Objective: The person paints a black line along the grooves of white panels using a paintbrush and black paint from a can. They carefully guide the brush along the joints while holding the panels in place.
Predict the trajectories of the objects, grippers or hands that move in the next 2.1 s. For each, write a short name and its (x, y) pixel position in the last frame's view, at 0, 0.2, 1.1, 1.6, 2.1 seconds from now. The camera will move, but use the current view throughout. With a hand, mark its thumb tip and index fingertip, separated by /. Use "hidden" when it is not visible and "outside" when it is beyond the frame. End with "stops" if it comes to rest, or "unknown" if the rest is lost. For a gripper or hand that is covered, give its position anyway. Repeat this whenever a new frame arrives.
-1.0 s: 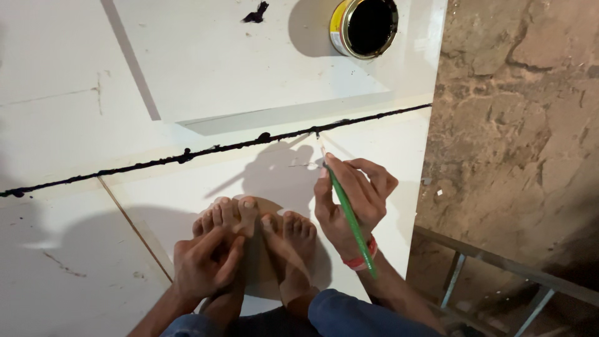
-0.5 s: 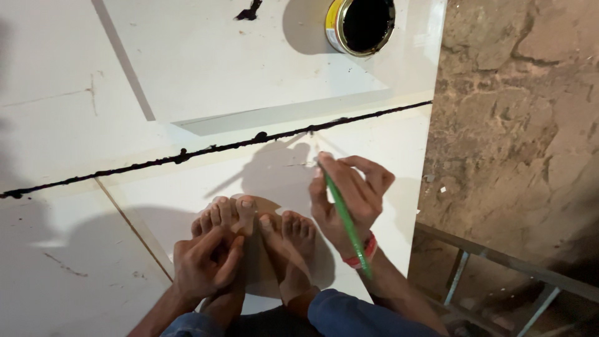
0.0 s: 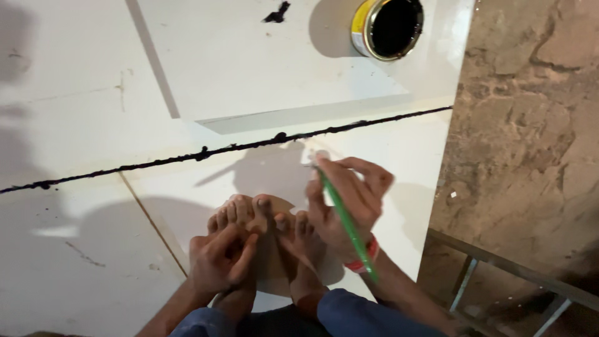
green-handled paintbrush: (342, 212) (339, 215) (347, 209) (312, 214) (260, 218)
right hand: (313, 171)/(317, 157) (314, 175)/(317, 161) (321, 171)/(326, 156) (279, 177)/(280, 161) (238, 188)/(237, 167)

